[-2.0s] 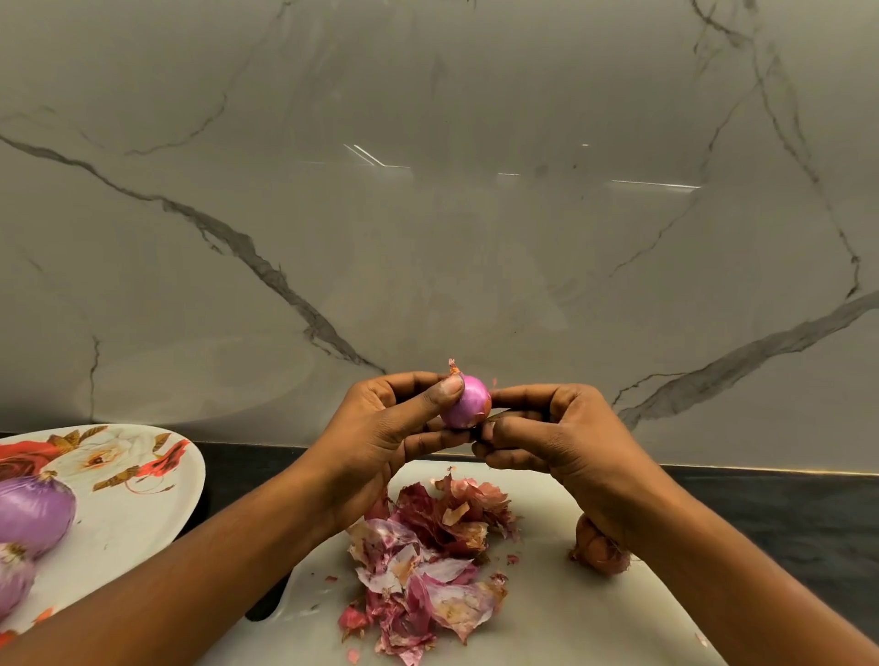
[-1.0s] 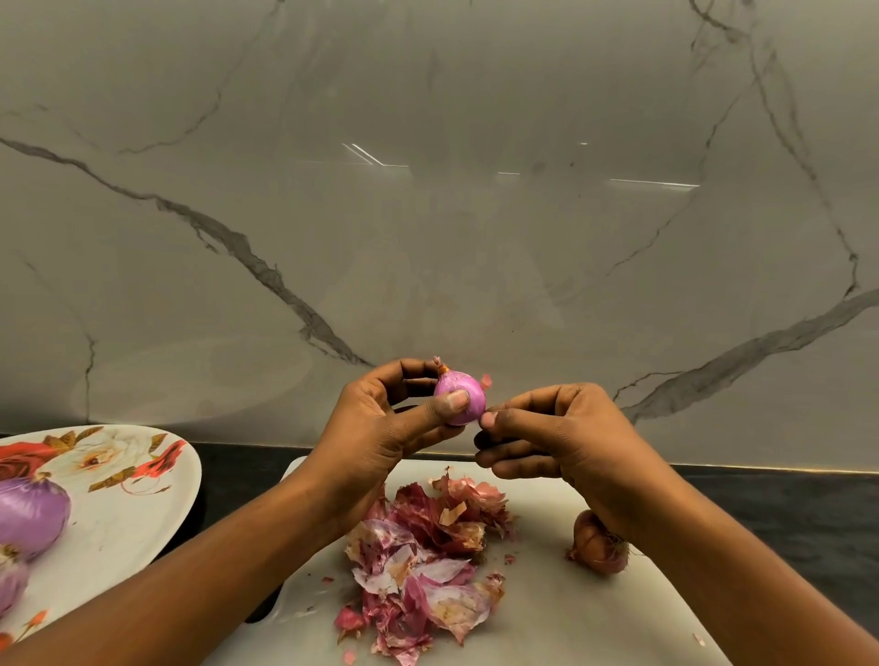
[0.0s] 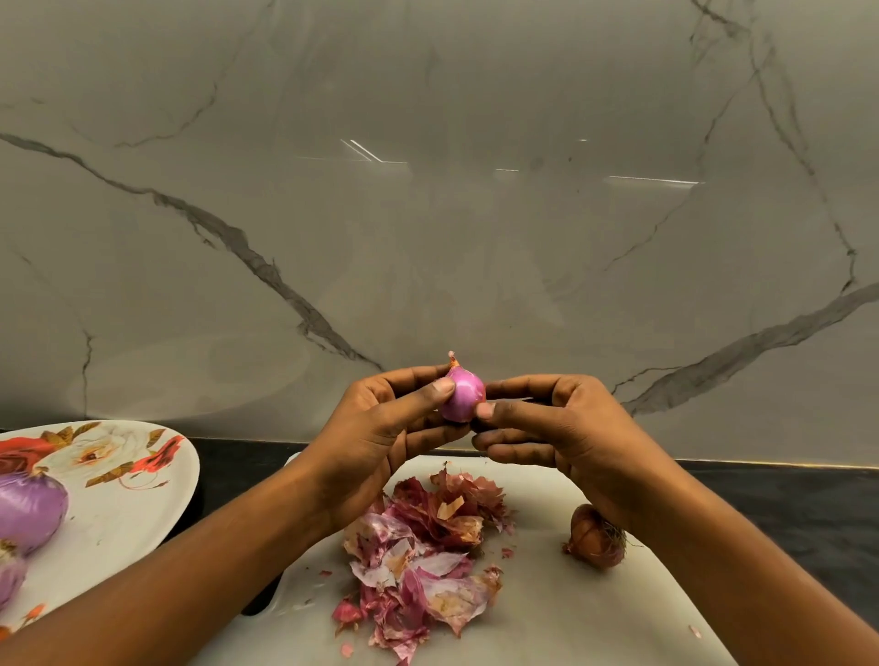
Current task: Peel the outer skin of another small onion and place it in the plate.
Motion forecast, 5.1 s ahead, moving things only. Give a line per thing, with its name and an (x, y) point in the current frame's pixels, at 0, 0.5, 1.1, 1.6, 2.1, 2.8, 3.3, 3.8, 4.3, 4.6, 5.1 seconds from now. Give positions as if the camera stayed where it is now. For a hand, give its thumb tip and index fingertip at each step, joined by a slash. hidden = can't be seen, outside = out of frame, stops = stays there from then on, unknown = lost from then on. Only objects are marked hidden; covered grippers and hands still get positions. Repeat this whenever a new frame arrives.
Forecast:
small purple onion: (463, 394) (464, 390) (467, 389) (461, 388) (464, 388) (461, 395) (450, 381) (460, 395) (459, 392) (459, 393) (456, 382)
left hand: (446, 389)/(458, 370) (443, 385)/(465, 367) (447, 389)/(463, 364) (448, 394)/(450, 360) (450, 398)/(454, 363) (450, 406)/(457, 366) (428, 378)/(452, 360) (459, 409)/(464, 367) (455, 408)/(461, 365) (454, 405)/(461, 363) (442, 375)/(455, 358)
right hand: (486, 416)/(481, 395) (493, 418)/(484, 395) (490, 416)/(488, 395) (482, 422)/(477, 424) (496, 417)/(489, 427) (491, 402)/(489, 412) (487, 441)/(493, 435) (484, 389)/(473, 430) (492, 385)/(477, 422) (487, 404)/(473, 424) (484, 432)/(482, 443)

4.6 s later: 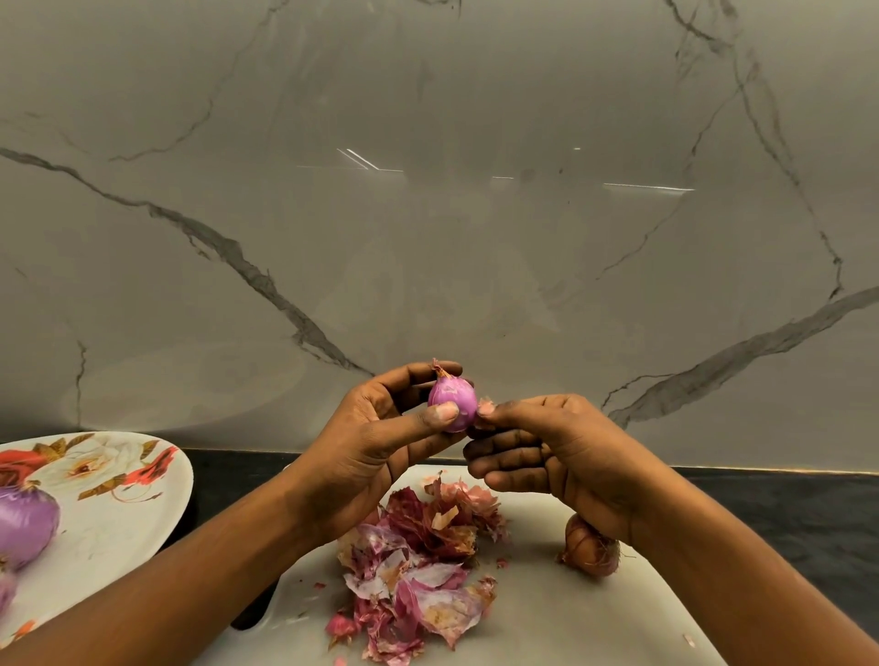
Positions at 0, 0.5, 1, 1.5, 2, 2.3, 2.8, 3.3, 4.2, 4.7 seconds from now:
left hand: (447, 415)/(455, 373) (435, 385)/(448, 367) (442, 398)/(450, 376) (444, 401)/(450, 374) (443, 391)/(449, 371) (440, 399)/(445, 370) (441, 404)/(441, 368) (449, 417)/(445, 374) (436, 411)/(453, 365) (448, 413)/(464, 386)
right hand: (481, 413)/(467, 433) (478, 441)/(476, 452) (477, 420)/(468, 422) (482, 422)/(469, 421) (481, 431)/(472, 419) (481, 418)/(469, 413) (488, 406)/(468, 414) (482, 426)/(475, 436) (489, 408)/(472, 422) (480, 412)/(471, 417)

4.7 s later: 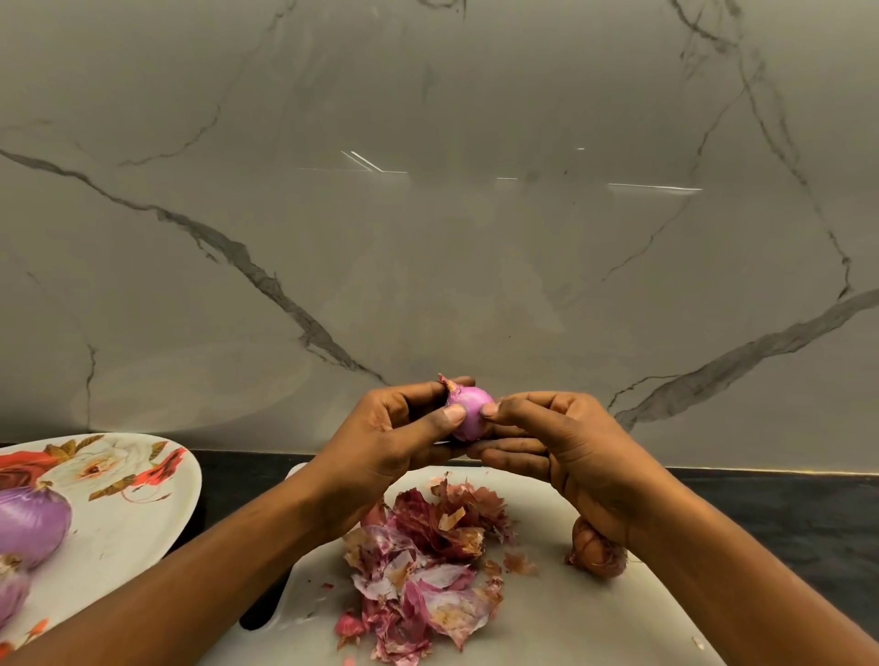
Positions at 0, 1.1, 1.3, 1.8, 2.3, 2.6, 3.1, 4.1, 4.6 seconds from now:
small purple onion: (470, 412) (470, 409) (468, 403) (463, 403) (467, 415) (465, 405) (468, 409) (464, 403) (450, 386)
left hand: (455, 414)/(470, 387) (450, 416)/(468, 380) (447, 413)/(464, 376) (442, 404)/(460, 381) (450, 424)/(462, 393) (442, 413)/(456, 382) (447, 421)/(459, 386) (444, 414)/(458, 383) (427, 392)/(444, 367)
right hand: (486, 413)/(477, 418) (492, 418)/(482, 403) (497, 415)/(484, 402) (492, 421)/(481, 402) (483, 422)/(478, 413) (495, 422)/(483, 401) (482, 417)/(478, 398) (488, 420)/(481, 402) (505, 407)/(494, 401)

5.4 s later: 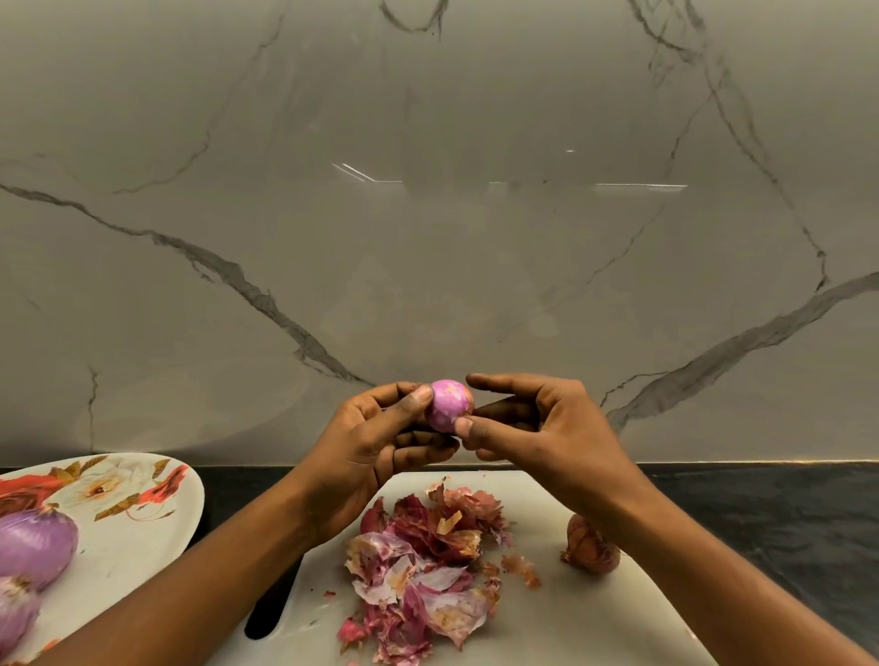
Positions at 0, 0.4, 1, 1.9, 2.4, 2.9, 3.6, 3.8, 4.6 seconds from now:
left hand: (424, 394)/(446, 392) (430, 399)/(450, 397) (432, 401)/(450, 398) (425, 416)/(444, 381) (437, 429)/(451, 389) (440, 438)/(455, 396) (434, 431)/(446, 385) (434, 432)/(442, 385) (433, 411)/(439, 379)
right hand: (464, 428)/(470, 380) (489, 420)/(473, 391) (495, 412)/(476, 397) (485, 397)/(477, 416) (476, 415)/(467, 411) (476, 426)/(471, 416) (489, 404)/(472, 415) (476, 421)/(475, 429) (482, 444)/(485, 440)

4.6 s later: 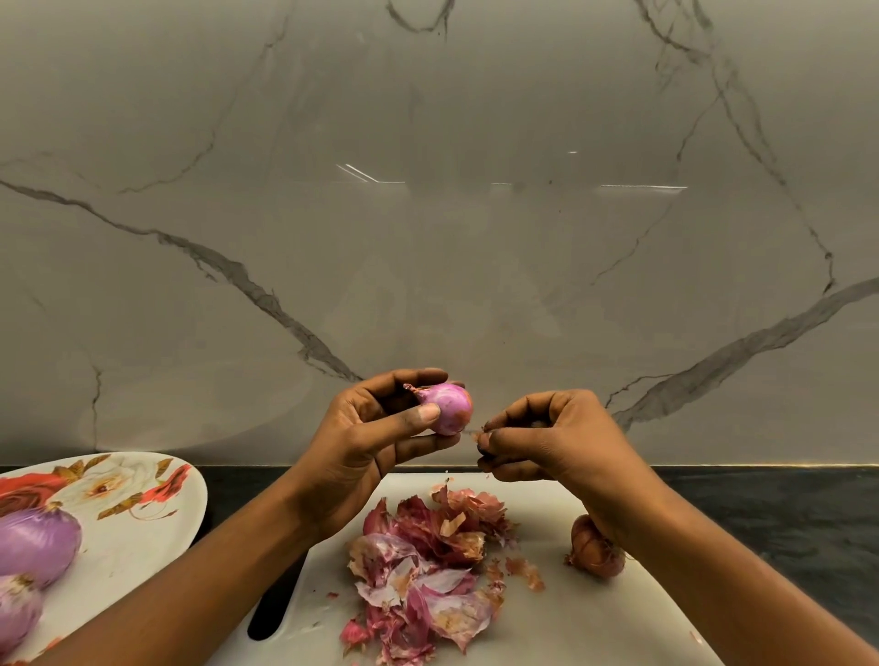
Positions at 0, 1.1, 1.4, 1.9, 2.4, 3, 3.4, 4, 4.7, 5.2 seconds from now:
left hand: (437, 412)/(443, 380) (447, 431)/(450, 396) (441, 423)/(448, 389) (442, 429)/(443, 389) (442, 435)/(437, 386) (436, 421)/(440, 379) (439, 424)/(444, 384) (438, 447)/(448, 390) (443, 434)/(451, 389) (434, 423)/(445, 379)
right hand: (487, 446)/(489, 442) (475, 429)/(473, 421) (490, 426)/(477, 417) (481, 426)/(473, 412) (480, 427)/(477, 425) (480, 435)/(480, 416) (487, 445)/(475, 415) (478, 426)/(476, 419) (490, 430)/(479, 426) (483, 432)/(475, 415)

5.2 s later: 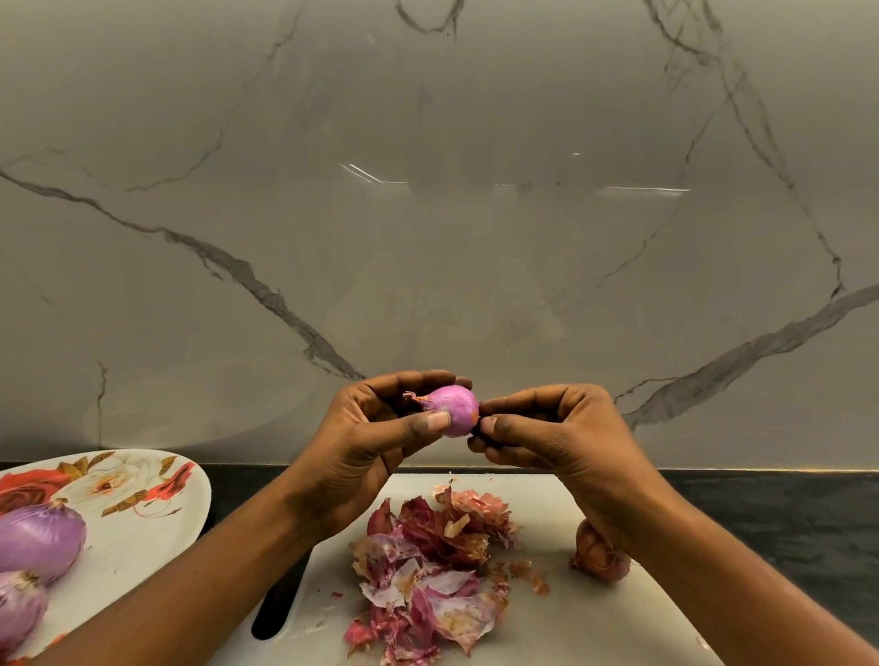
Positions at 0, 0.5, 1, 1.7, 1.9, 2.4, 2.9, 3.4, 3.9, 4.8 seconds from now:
small purple onion: (453, 409) (453, 412) (454, 411) (454, 415) (457, 418) (448, 406) (448, 409) (454, 416) (459, 439) (461, 451)
left hand: (440, 424)/(450, 380) (444, 426)/(452, 383) (442, 425)/(454, 384) (448, 440)/(451, 392) (453, 444)/(452, 395) (434, 409)/(442, 373) (437, 424)/(444, 381) (449, 429)/(448, 381) (460, 453)/(454, 415) (458, 427)/(473, 421)
right hand: (489, 434)/(481, 417) (484, 429)/(481, 417) (492, 425)/(484, 414) (485, 436)/(477, 426) (488, 434)/(481, 431) (496, 442)/(491, 443) (484, 428)/(475, 417) (491, 427)/(490, 425) (481, 422)/(471, 401) (486, 420)/(475, 434)

